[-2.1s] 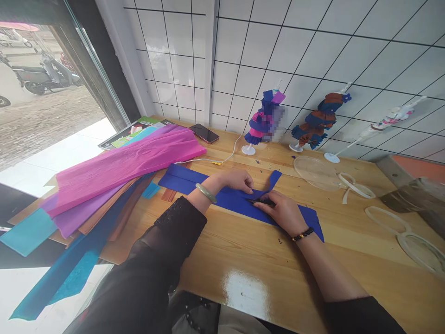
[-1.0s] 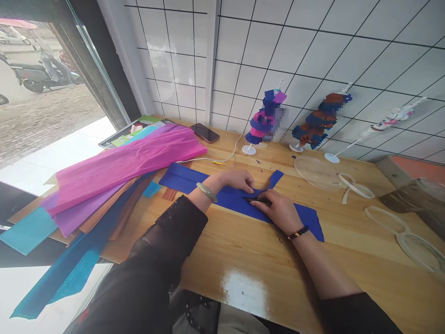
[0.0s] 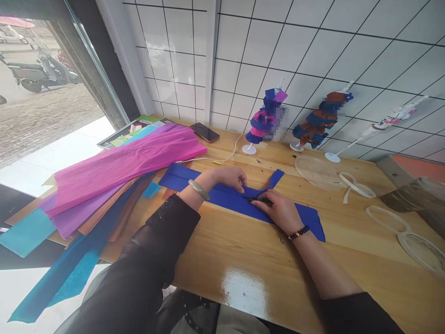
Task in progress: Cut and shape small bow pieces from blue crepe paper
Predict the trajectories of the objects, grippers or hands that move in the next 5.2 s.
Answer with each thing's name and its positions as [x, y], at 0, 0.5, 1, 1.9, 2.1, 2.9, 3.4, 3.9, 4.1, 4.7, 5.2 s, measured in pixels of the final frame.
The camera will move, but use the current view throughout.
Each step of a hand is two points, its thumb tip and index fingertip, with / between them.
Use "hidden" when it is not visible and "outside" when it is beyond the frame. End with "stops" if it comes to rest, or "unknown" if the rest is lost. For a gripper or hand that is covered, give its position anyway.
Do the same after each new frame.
blue crepe paper sheet: [238, 200] [236, 201] [236, 201] [235, 200] [235, 200] [234, 200] [234, 201] [234, 202] [234, 202] [235, 202] [258, 211]
small black scissors: [258, 199] [254, 199] [253, 197] [253, 197] [252, 197] [250, 196] [250, 196] [246, 196] [246, 196] [247, 197] [273, 208]
right hand: [254, 203]/[258, 201] [250, 202]/[254, 199] [249, 201]/[253, 199] [249, 201]/[253, 199] [247, 201]/[252, 198] [245, 201]/[250, 198] [246, 200]/[250, 198] [242, 200]/[247, 197] [242, 200]/[247, 197] [243, 201]/[248, 197] [269, 213]/[272, 208]

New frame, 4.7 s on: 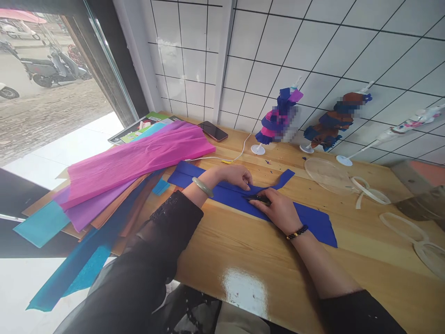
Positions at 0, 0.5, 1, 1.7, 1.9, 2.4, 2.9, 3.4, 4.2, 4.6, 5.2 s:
blue crepe paper sheet: [243, 202] [269, 212] [280, 216] [280, 217] [280, 218] stops
small black scissors: [257, 198] [283, 210] [293, 215] [292, 215] [292, 215] [290, 215] [290, 215] [288, 214] [287, 214] [286, 213] [283, 213]
left hand: [248, 191]/[251, 187] [254, 201]/[255, 196] [265, 204]/[262, 205] stops
right hand: [252, 202]/[257, 198] [279, 215]/[282, 210] [290, 219]/[291, 215] [290, 219]/[291, 215] [290, 219]/[291, 216] [289, 219]/[291, 216] [289, 219]/[290, 217] [286, 219]/[288, 215] [286, 218]/[287, 215] [283, 218]/[286, 215] [281, 218]/[284, 215]

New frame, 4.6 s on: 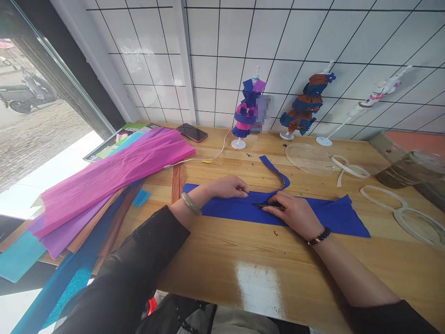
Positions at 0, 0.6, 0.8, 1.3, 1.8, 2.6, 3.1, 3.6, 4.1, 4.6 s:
small black scissors: [268, 204] [265, 204] [264, 204] [264, 204] [264, 204] [261, 205] stops
left hand: [248, 197]/[246, 199] [248, 197]/[247, 198] [248, 197]/[247, 199] [248, 197]/[247, 198] [248, 197]/[247, 199] [248, 197]/[247, 199] [248, 197]/[247, 199] [248, 197]/[248, 198] [248, 198]/[248, 198] [238, 199]/[235, 197]
right hand: [265, 209]/[268, 206] [263, 209]/[267, 205] [262, 209]/[266, 206] [261, 208]/[265, 205] [261, 209]/[265, 206] [258, 209]/[262, 204] stops

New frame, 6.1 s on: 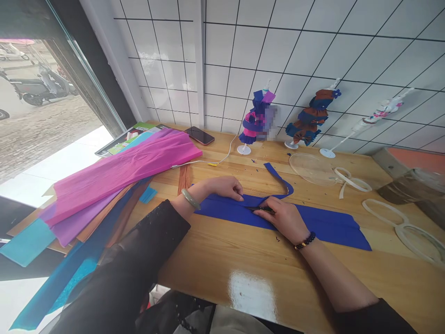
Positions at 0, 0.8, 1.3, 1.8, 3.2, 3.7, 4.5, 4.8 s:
small black scissors: [260, 209] [257, 208] [257, 208] [254, 208] [251, 206] [249, 207] [246, 205] [246, 205]
right hand: [256, 212]/[261, 210] [253, 212]/[259, 209] [253, 211]/[258, 209] [251, 212]/[255, 209] [246, 211]/[252, 207] [244, 211]/[250, 207] stops

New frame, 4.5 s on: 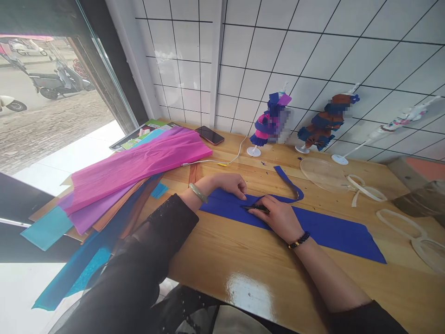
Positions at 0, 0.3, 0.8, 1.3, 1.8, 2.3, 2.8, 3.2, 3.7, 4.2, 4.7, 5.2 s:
blue crepe paper sheet: [267, 225] [267, 226] [266, 226] [265, 225] [263, 226] [263, 226] [263, 226] [262, 226] [294, 222] stops
small black scissors: [255, 207] [255, 207] [253, 207] [253, 206] [251, 206] [252, 206] [252, 206] [251, 206] [247, 205] stops
left hand: [245, 200]/[243, 199] [245, 201]/[243, 199] [245, 201]/[243, 199] [234, 197]/[235, 194] [234, 197]/[234, 195] [235, 197]/[234, 195] [235, 197]/[234, 195] [235, 197]/[235, 195] [235, 198]/[235, 195] [233, 197]/[235, 195] [234, 197]/[235, 194] [229, 196]/[230, 192]
right hand: [251, 211]/[256, 208] [252, 211]/[256, 209] [248, 210]/[254, 208] [249, 210]/[254, 208] [245, 210]/[251, 207] [247, 210]/[252, 208] [246, 209]/[251, 207] [245, 209]/[251, 206] [242, 208]/[247, 206] stops

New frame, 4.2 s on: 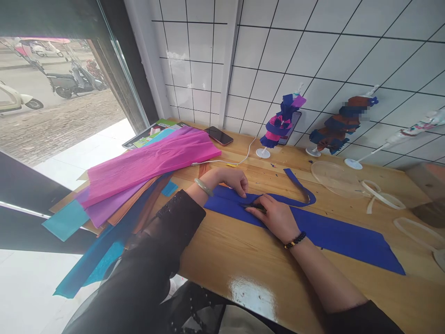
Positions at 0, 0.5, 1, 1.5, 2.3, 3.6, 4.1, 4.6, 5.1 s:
small black scissors: [254, 206] [254, 206] [255, 206] [252, 205] [249, 203] [246, 203] stops
right hand: [249, 209]/[254, 206] [248, 208]/[253, 206] [248, 208]/[254, 207] [245, 207]/[251, 205] [242, 207]/[248, 204] [239, 207]/[245, 204] [238, 206]/[244, 204] stops

